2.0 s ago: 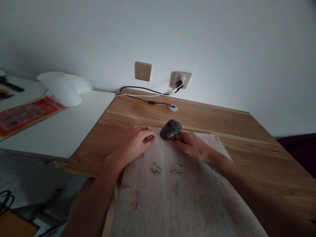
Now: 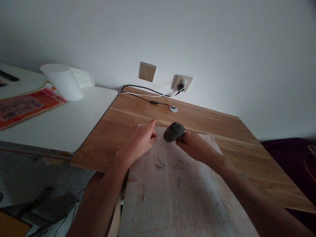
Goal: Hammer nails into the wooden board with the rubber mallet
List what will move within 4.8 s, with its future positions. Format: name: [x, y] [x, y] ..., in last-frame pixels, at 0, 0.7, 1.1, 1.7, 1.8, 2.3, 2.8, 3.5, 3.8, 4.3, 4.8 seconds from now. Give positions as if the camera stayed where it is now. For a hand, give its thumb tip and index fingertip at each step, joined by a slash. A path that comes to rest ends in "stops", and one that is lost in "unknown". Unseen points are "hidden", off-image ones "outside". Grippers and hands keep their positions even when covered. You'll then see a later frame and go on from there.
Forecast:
black rubber mallet: [174, 132] [173, 134] [172, 128] [171, 127] [173, 127] [173, 125] [173, 131] [165, 130] [178, 133] [171, 127] [186, 133]
left hand: [154, 138]/[159, 120] [154, 139]/[154, 137] [156, 138]/[156, 139] [154, 138]/[154, 137] [156, 138]/[155, 138] [155, 136]/[156, 139] [155, 138]/[154, 140] [152, 139]/[154, 136] [156, 138]/[155, 139] [153, 135]/[152, 137] [161, 148]/[162, 149]
right hand: [178, 140]/[180, 147] [178, 141]/[179, 149] [176, 137]/[178, 145] [174, 136]/[175, 144] [177, 136]/[178, 145] [177, 135]/[179, 143] [177, 140]/[178, 148] [171, 138]/[171, 144] [182, 141]/[185, 149] [174, 138]/[175, 144] [187, 142]/[190, 149]

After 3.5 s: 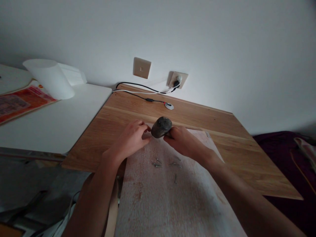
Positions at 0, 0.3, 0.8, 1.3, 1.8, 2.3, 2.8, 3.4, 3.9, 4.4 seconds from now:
black rubber mallet: [161, 127] [174, 130] [167, 125] [182, 130] [185, 133] stops
small silver nail: [159, 161] [159, 161] [159, 161] [159, 161] [160, 160] [165, 134] [160, 133] stops
left hand: [149, 137]/[150, 134] [152, 136]/[151, 137] [149, 133]/[148, 134] [157, 146]/[159, 147] [154, 159]/[157, 163] [162, 136]/[166, 137] [160, 133]/[164, 134] [158, 134]/[165, 136] [157, 136]/[161, 137] [158, 136]/[159, 137]
right hand: [168, 135]/[167, 141] [179, 138]/[181, 146] [171, 135]/[171, 141] [184, 138]/[186, 146] [184, 140]/[187, 148] [186, 141]/[190, 146] [189, 141]/[190, 147] stops

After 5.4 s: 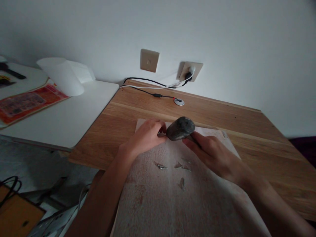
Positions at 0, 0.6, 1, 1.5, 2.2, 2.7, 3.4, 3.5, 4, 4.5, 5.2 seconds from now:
black rubber mallet: [181, 129] [191, 133] [182, 128] [188, 130] [188, 131] [188, 123] [189, 129] [190, 129] [190, 129] [191, 129] [187, 125]
right hand: [183, 140]/[187, 147] [193, 144]/[197, 152] [184, 139]/[187, 146] [191, 141]/[195, 150] [191, 141]/[193, 149] [189, 136]/[193, 144] [191, 140]/[194, 146] [191, 140]/[193, 146] [191, 141]/[192, 144] [191, 141]/[192, 143] [187, 138]/[187, 143]

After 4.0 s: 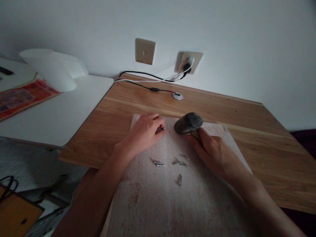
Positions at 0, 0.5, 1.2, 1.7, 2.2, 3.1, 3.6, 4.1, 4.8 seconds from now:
black rubber mallet: [189, 124] [189, 124] [185, 119] [186, 128] [177, 122] [173, 122] [200, 127] stops
small silver nail: [159, 163] [159, 163] [159, 163] [159, 163] [159, 163] [159, 163] [159, 163] [159, 156] [171, 136]
left hand: [162, 130]/[161, 131] [162, 129]/[162, 132] [163, 133]/[162, 128] [162, 129]/[162, 132] [161, 133]/[162, 127] [153, 127]/[156, 126] [155, 167]/[157, 162] [155, 161]/[156, 160] [171, 135]/[172, 138]
right hand: [189, 136]/[191, 139] [189, 137]/[190, 139] [184, 134]/[185, 138] [189, 139]/[189, 143] [181, 134]/[182, 137] [179, 134]/[181, 138] [201, 138]/[201, 139] [201, 139]/[198, 137] [202, 138]/[198, 140]

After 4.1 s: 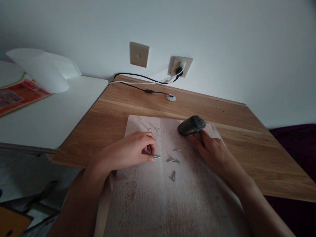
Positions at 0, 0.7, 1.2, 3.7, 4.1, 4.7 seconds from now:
small silver nail: [155, 155] [165, 136] [166, 122] [164, 129] stops
left hand: [151, 159]/[152, 159] [165, 134]/[166, 137] [168, 124]/[170, 124] [166, 131]/[165, 132] stops

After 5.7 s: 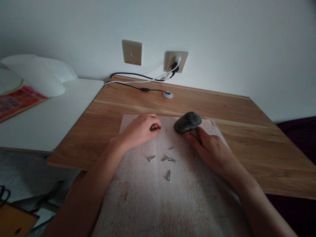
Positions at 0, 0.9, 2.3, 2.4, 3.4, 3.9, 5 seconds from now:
black rubber mallet: [188, 122] hidden [171, 127] [177, 130] [181, 127] [179, 122] [174, 127]

